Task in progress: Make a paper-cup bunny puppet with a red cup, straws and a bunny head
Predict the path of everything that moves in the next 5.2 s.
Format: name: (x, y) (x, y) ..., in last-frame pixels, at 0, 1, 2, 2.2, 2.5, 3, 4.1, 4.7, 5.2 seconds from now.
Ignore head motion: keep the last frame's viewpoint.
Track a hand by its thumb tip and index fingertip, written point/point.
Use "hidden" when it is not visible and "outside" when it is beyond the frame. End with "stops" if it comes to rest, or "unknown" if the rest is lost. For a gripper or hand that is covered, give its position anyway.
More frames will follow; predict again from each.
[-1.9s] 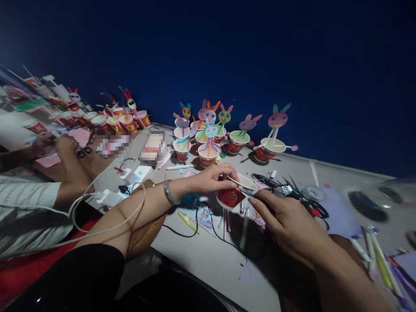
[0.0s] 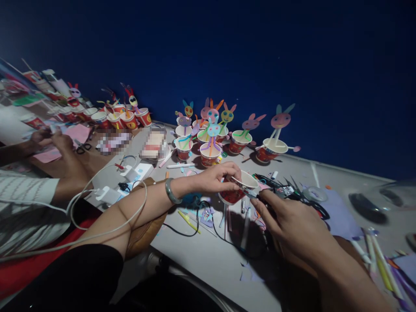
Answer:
small black thread snips: (255, 196) (256, 190) (254, 189) (254, 194) (250, 198) (255, 197) (256, 189) (253, 187) (250, 186)
right hand: (252, 200)/(260, 206) (253, 195)/(254, 201) (255, 196)/(261, 199) (253, 199)/(260, 201) (250, 203)/(259, 207) (251, 202)/(262, 212) (253, 195)/(256, 196) (250, 193)/(251, 196) (250, 192)/(247, 194)

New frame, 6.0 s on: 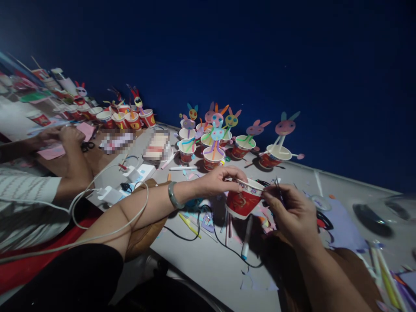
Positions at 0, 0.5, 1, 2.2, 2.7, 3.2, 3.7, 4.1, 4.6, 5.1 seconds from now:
red paper cup: (244, 198) (253, 186) (249, 186) (245, 190) (244, 190) (245, 191) (245, 190) (245, 191) (243, 197) (238, 192)
small black thread snips: (280, 194) (267, 206) (282, 212) (277, 209) (276, 209) (281, 207) (280, 208) (275, 209) (281, 204) (272, 197)
left hand: (246, 191)/(242, 187) (248, 209)/(258, 171) (247, 203)/(252, 170) (251, 207)/(254, 178) (251, 207)/(250, 179) (250, 207)/(251, 178) (250, 208)/(252, 178) (250, 210)/(252, 177) (250, 196)/(246, 188) (246, 181)/(241, 180)
right hand: (263, 190)/(264, 190) (255, 201)/(257, 196) (264, 206)/(269, 193) (262, 199)/(261, 193) (260, 200)/(259, 192) (265, 200)/(269, 188) (264, 199)/(268, 189) (261, 200)/(258, 196) (265, 195)/(263, 196) (257, 194)/(263, 194)

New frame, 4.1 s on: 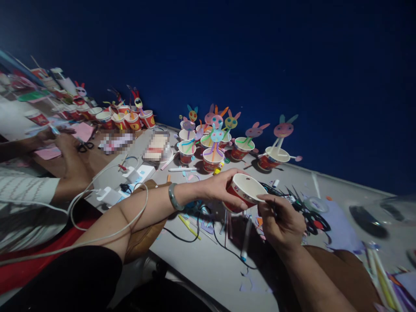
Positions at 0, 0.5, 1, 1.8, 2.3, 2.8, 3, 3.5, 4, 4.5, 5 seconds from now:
red paper cup: (244, 192) (242, 198) (238, 194) (234, 193) (233, 194) (234, 195) (234, 195) (234, 194) (236, 194) stops
small black thread snips: (274, 211) (280, 205) (271, 199) (260, 201) stops
left hand: (250, 211)/(252, 179) (249, 197)/(246, 190) (246, 182)/(241, 182) (243, 187)/(240, 188) (245, 190)/(240, 190) (243, 194)/(240, 195) (244, 194)/(240, 195) (245, 191)/(241, 191) (245, 189)/(242, 189) (245, 188)/(245, 188) (246, 193)/(244, 194)
right hand: (260, 201)/(257, 197) (265, 197)/(262, 198) (256, 196)/(262, 195) (251, 202)/(253, 201) (249, 203)/(253, 205) (250, 206)/(257, 214) (251, 205)/(257, 214) (253, 204)/(256, 212) (253, 202)/(258, 210) (255, 201)/(262, 213) (256, 203)/(266, 218)

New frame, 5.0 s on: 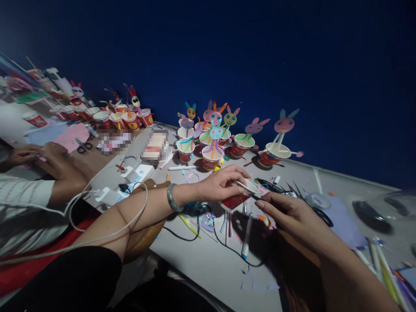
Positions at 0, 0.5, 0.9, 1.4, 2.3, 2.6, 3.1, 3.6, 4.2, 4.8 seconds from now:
small black thread snips: (262, 200) (260, 196) (253, 191) (251, 190) (252, 190) (260, 196) (268, 193) (259, 193) (256, 194) (257, 194)
left hand: (246, 190)/(244, 192) (246, 186)/(245, 185) (245, 182)/(241, 183) (245, 183)/(241, 184) (248, 183)/(244, 183) (245, 179)/(242, 180) (243, 179)/(239, 182) (244, 185)/(240, 187) stops
right hand: (256, 201)/(267, 216) (252, 196)/(259, 209) (248, 195)/(249, 201) (249, 191)/(248, 203) (251, 191)/(250, 206) (250, 195)/(252, 202) (259, 193)/(267, 190) (255, 195)/(264, 196) (252, 200)/(262, 201) (253, 199)/(259, 203)

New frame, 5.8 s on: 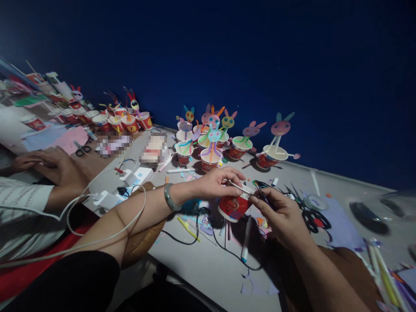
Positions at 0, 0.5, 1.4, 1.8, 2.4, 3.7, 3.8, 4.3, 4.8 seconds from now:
red paper cup: (235, 202) (239, 203) (237, 189) (242, 185) (242, 177) (241, 178) (241, 178) (237, 178) (238, 192)
small black thread snips: (263, 195) (267, 195) (254, 195) (256, 194) (258, 198) (253, 193) (252, 193) (253, 191) (262, 190)
left hand: (243, 194)/(240, 192) (243, 196)/(239, 195) (241, 184)/(236, 186) (245, 185)/(236, 184) (246, 188)/(240, 188) (244, 194)/(236, 195) (244, 195)/(236, 195) (248, 190)/(235, 192) (247, 182)/(231, 180)
right hand: (250, 196)/(253, 200) (253, 194)/(256, 198) (248, 198)/(252, 192) (248, 196)/(254, 193) (247, 196)/(254, 198) (248, 195)/(249, 201) (247, 195)/(249, 200) (248, 195)/(249, 200) (256, 194)/(257, 194)

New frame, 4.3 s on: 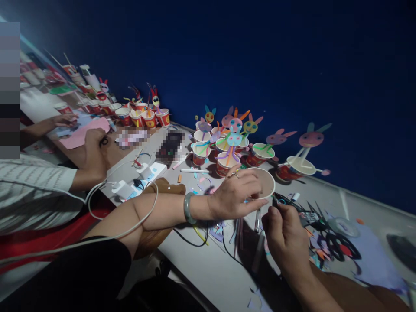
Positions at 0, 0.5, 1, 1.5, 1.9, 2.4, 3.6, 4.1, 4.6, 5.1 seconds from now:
red paper cup: (259, 187) (259, 203) (260, 198) (260, 191) (261, 190) (259, 193) (254, 199) (257, 198) (259, 193) (263, 188)
small black thread snips: (274, 204) (285, 204) (280, 208) (275, 204) (273, 203) (283, 211) hidden hidden hidden hidden
left hand: (270, 202)/(255, 202) (272, 193)/(251, 189) (271, 197)/(253, 193) (267, 200)/(259, 200) (269, 202)/(258, 201) (263, 200)/(254, 200) (261, 198)/(258, 194) (263, 188)/(256, 186) unknown
right hand: (269, 207)/(268, 213) (279, 208)/(279, 208) (268, 207)/(271, 209) (268, 207)/(268, 210) (269, 207)/(267, 211) (269, 208)/(275, 212) (227, 227)/(223, 229) (165, 170)/(166, 167) (164, 160)/(163, 157) (230, 193)/(223, 194)

